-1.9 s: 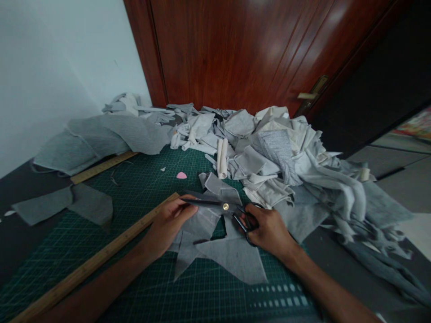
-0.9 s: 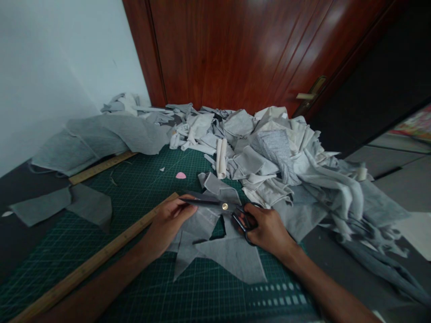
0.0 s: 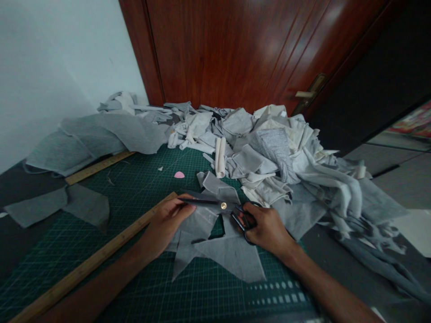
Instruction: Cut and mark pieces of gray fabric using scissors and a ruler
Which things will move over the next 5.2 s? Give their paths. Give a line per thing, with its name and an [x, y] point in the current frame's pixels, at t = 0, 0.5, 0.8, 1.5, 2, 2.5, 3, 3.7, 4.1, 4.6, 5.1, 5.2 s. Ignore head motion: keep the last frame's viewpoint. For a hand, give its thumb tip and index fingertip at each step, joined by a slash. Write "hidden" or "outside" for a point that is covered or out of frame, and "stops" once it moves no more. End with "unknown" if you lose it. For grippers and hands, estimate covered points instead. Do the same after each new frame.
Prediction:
black tailor scissors: [224, 205] [224, 205] [225, 205] [227, 201] [230, 197] [228, 206] [224, 205] [226, 204] [226, 205] [226, 205] [233, 200] [237, 197]

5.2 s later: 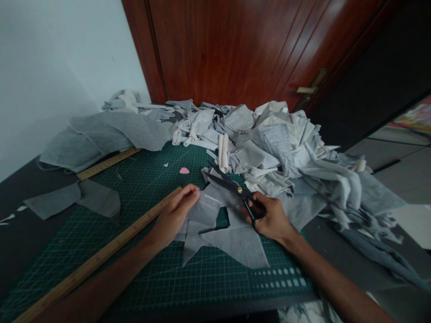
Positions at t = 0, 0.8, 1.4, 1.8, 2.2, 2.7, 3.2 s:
black tailor scissors: [240, 190] [239, 190] [243, 179] [241, 177] stops
angular gray fabric piece: [203, 214] [184, 199] [172, 189] [134, 194] [138, 181] [116, 181] [123, 181]
long wooden ruler: [106, 250] [106, 250] [24, 319] [7, 315] outside [46, 260] [46, 260]
right hand: [245, 213]/[250, 210] [241, 210]/[250, 208] [248, 201]/[253, 198] [248, 200]/[251, 197] stops

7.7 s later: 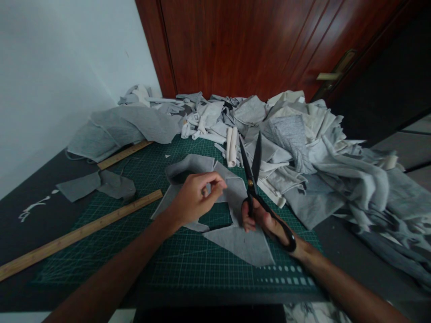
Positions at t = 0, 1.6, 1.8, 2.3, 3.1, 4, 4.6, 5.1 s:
black tailor scissors: [251, 183] [263, 174] [258, 179] [247, 186] [245, 189] [243, 192] stops
pointed gray fabric piece: [190, 166] [210, 174] [212, 180] [204, 180] [204, 187] [209, 195] stops
left hand: [224, 181]/[222, 189] [218, 178]/[213, 182] [220, 171]/[215, 182] [211, 163]/[212, 172] [214, 174]/[209, 176] [221, 184]/[220, 183] [219, 179]/[218, 181] [216, 180]/[201, 192]
right hand: [267, 214]/[247, 220] [259, 206]/[255, 203] [252, 212]/[257, 200] [244, 214]/[256, 201] [243, 223]/[253, 206] [244, 227]/[253, 211] [244, 226]/[256, 214] [251, 232]/[262, 222]

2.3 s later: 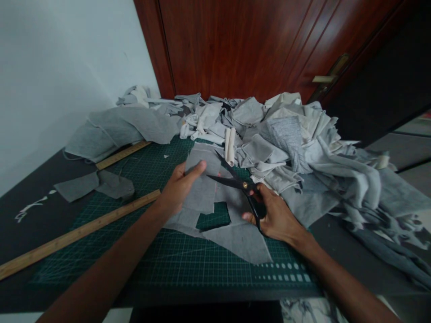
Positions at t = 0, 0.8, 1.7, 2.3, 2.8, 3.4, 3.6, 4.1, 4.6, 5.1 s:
black tailor scissors: [245, 186] [243, 189] [241, 191] [241, 191] [241, 194] [242, 199] stops
pointed gray fabric piece: [203, 179] [203, 186] [208, 194] stops
left hand: [210, 163]/[211, 171] [213, 174]/[207, 176] [220, 183]/[219, 183] [217, 179]/[217, 181] [215, 180]/[201, 192] [216, 183]/[200, 195] stops
right hand: [242, 213]/[254, 201] [242, 222]/[251, 205] [242, 226]/[251, 210] [243, 225]/[254, 213] [249, 230]/[260, 221] [269, 229]/[265, 228] [269, 229]/[265, 228] [268, 229]/[265, 229] [267, 228]/[267, 228] [260, 231]/[269, 228]

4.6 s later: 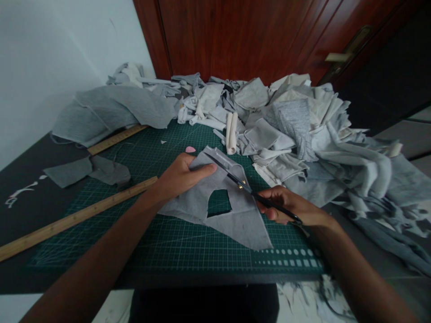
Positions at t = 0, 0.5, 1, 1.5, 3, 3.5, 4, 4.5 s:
black tailor scissors: [242, 186] [242, 186] [242, 187] [240, 189] [237, 190] [237, 188] [236, 187] [254, 169]
pointed gray fabric piece: [205, 182] [204, 182] [204, 183] [204, 192] [204, 193] [205, 193] [205, 193] [213, 178]
left hand: [216, 169]/[200, 182] [215, 170]/[197, 182] [215, 171]/[203, 183] [219, 180]/[206, 188] [222, 182]/[213, 188] [223, 181]/[210, 187] [224, 180]/[212, 187] [211, 150]/[211, 169]
right hand: [269, 216]/[268, 216] [261, 218]/[271, 216] [262, 223]/[270, 218] [265, 229]/[263, 218] [263, 225]/[257, 217] [256, 226]/[260, 218] [252, 217]/[259, 220] [284, 204]/[249, 205]

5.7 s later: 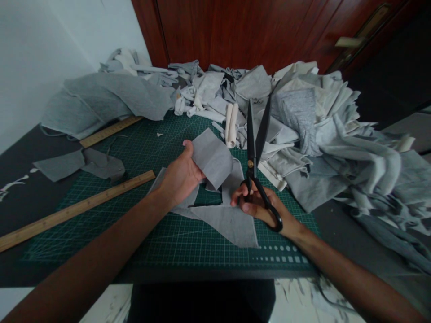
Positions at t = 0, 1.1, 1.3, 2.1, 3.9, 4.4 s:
black tailor scissors: [251, 165] [241, 173] [229, 192] [231, 185] [230, 182] [229, 181]
pointed gray fabric piece: [211, 158] [186, 145] [170, 141] [189, 149] [187, 146] hidden
left hand: [192, 139]/[211, 140] [192, 133]/[192, 134] [176, 128]/[176, 129] [208, 144]/[204, 144] [204, 148]/[196, 133] unknown
right hand: [241, 208]/[245, 199] [264, 203]/[248, 215] [264, 212]/[240, 232] [267, 207]/[236, 227] [257, 221]/[247, 225] [248, 223]/[247, 227]

